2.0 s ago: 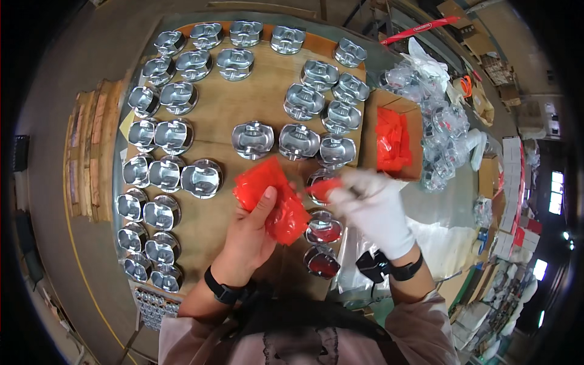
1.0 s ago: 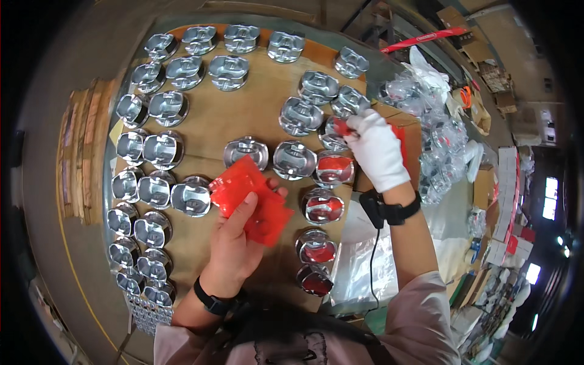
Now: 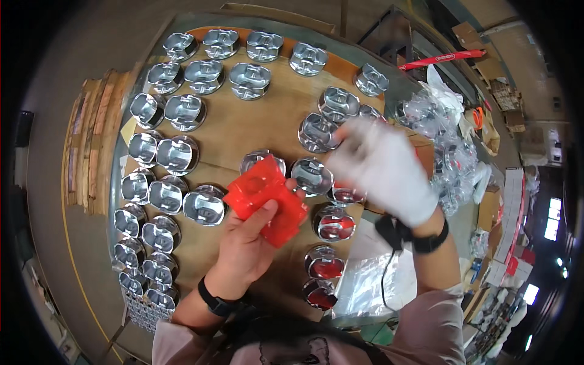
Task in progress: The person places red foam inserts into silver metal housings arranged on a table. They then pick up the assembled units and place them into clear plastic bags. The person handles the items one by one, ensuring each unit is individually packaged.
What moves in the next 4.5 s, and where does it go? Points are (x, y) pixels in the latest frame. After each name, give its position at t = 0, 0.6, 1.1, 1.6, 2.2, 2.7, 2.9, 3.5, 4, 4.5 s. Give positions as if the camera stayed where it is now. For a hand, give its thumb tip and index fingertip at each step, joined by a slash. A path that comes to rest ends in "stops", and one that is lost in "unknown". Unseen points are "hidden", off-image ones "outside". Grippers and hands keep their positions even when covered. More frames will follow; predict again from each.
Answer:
stack of red packets: (266, 199) (263, 206) (288, 222) (202, 227) (204, 264) (240, 247) (261, 228) (260, 221) (272, 224) (284, 222)
red packet: (339, 135) (374, 123) stops
red packet: hidden (375, 74) (343, 175) (285, 307) (283, 292) (378, 76) stops
red packet: hidden hidden hidden hidden hidden hidden hidden hidden (332, 152) (340, 95)
left hand: (272, 202)/(275, 172) (270, 210)/(273, 177) (297, 219)/(304, 192) (185, 218)/(206, 195) (189, 255)/(205, 233) (229, 238)/(244, 222) (258, 216)/(267, 203) (260, 206)/(269, 196) (282, 210)/(285, 200) (290, 217)/(296, 199)
right hand: (334, 169)/(343, 142) (388, 74)/(382, 67) (306, 206)/(306, 194) (299, 285)/(303, 283) (294, 285)/(299, 281) (385, 76)/(382, 70) (384, 66)/(387, 62) (327, 42)/(329, 37) (340, 155)/(337, 142) (333, 141)/(335, 117)

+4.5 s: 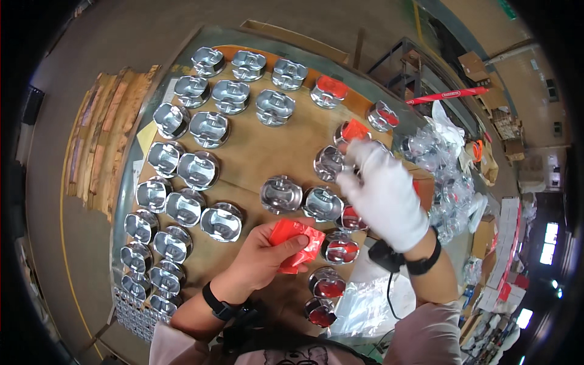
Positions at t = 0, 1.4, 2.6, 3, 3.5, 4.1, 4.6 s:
stack of red packets: (297, 244) (278, 272) (252, 272) (249, 254) (233, 223) (229, 218) (224, 212)
red packet: hidden (330, 205) (316, 204) stops
red packet: hidden hidden (285, 224) (284, 191) stops
red packet: hidden hidden hidden hidden hidden (292, 60) (270, 65)
left hand: (303, 240)/(308, 223) (288, 267)/(292, 258) (259, 265)/(263, 259) (255, 255)/(260, 241) (228, 214)/(240, 193) (228, 214)/(235, 191) (225, 203)/(230, 196)
right hand: (346, 174)/(350, 154) (341, 214)/(345, 209) (292, 230)/(297, 222) (262, 252)/(267, 230) (291, 106)/(293, 97) (308, 63)/(311, 59) (230, 141)/(235, 128)

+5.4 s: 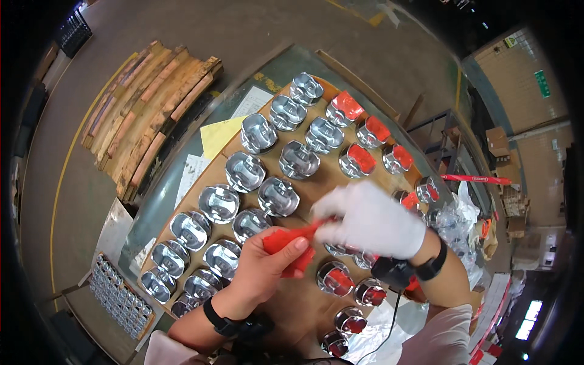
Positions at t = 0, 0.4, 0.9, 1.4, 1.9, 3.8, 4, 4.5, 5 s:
stack of red packets: (290, 248) (283, 244) (260, 237) (257, 240) (266, 250) hidden hidden hidden hidden
red packet: (312, 228) (326, 130) stops
red packet: hidden hidden (317, 129) (311, 84) stops
red packet: hidden hidden hidden (272, 168) (287, 104) (292, 108) stops
left hand: (301, 238)/(302, 237) (287, 239)/(292, 225) (266, 230)/(272, 228) (259, 235)/(266, 235) (262, 246)/(273, 233) (254, 280)/(261, 255) (230, 301)/(242, 282) (268, 359)/(279, 348) outside
right hand: (321, 231)/(323, 212) (335, 132)/(346, 125) (320, 132)/(317, 130) (274, 188)/(278, 175) (298, 110)/(301, 95) (256, 167)/(265, 159) (293, 195)/(318, 171) (445, 297)/(446, 288) (414, 254)/(415, 250)

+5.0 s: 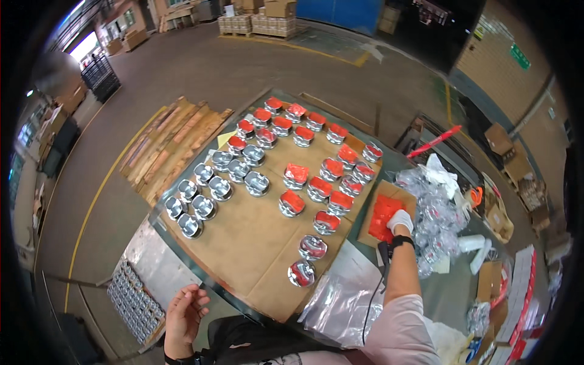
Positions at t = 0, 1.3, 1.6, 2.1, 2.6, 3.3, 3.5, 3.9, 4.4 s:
stack of red packets: (387, 219) (220, 238) (176, 206) (195, 191) (194, 203) (187, 193) (186, 190) (175, 189) (175, 187)
red packet: hidden (270, 200) (268, 153) (257, 154) stops
red packet: hidden hidden hidden (210, 183) (272, 184) (266, 182) (264, 181) stops
red packet: hidden hidden hidden hidden hidden hidden hidden (192, 180) (239, 159)
left hand: (188, 293)/(195, 287) (224, 231)/(231, 232) (177, 199)/(187, 198) (194, 184)/(204, 182) (194, 195)/(205, 195) (187, 187)/(194, 184) (184, 187)/(194, 181) (181, 183)/(185, 182) (178, 180)/(183, 181)
right hand: (393, 220)/(395, 219) (268, 205)/(267, 217) (271, 151)/(272, 150) (207, 188)/(212, 185) (272, 188)/(278, 181) (249, 170)/(253, 169) (246, 170)/(250, 163) (195, 188)/(198, 185) (245, 158)/(250, 153)

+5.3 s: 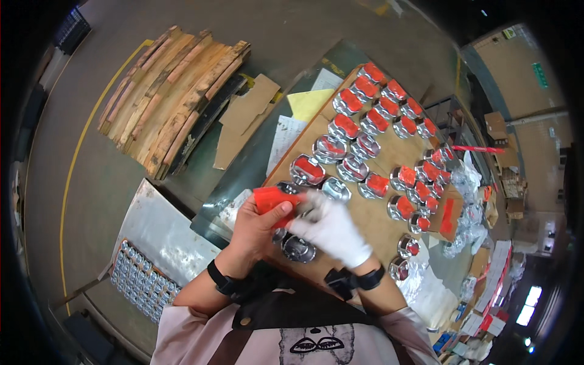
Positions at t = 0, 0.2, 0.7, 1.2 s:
stack of red packets: (274, 204) (284, 214) (275, 230) (255, 241)
red packet: (294, 199) (323, 202) (334, 196) (334, 196)
left hand: (286, 205)/(282, 192) (297, 211)/(298, 200) (278, 230)/(280, 213) (256, 237)/(260, 222)
right hand: (290, 222)/(293, 204) (321, 212)/(322, 211) (302, 234)/(305, 221) (326, 218)/(330, 207)

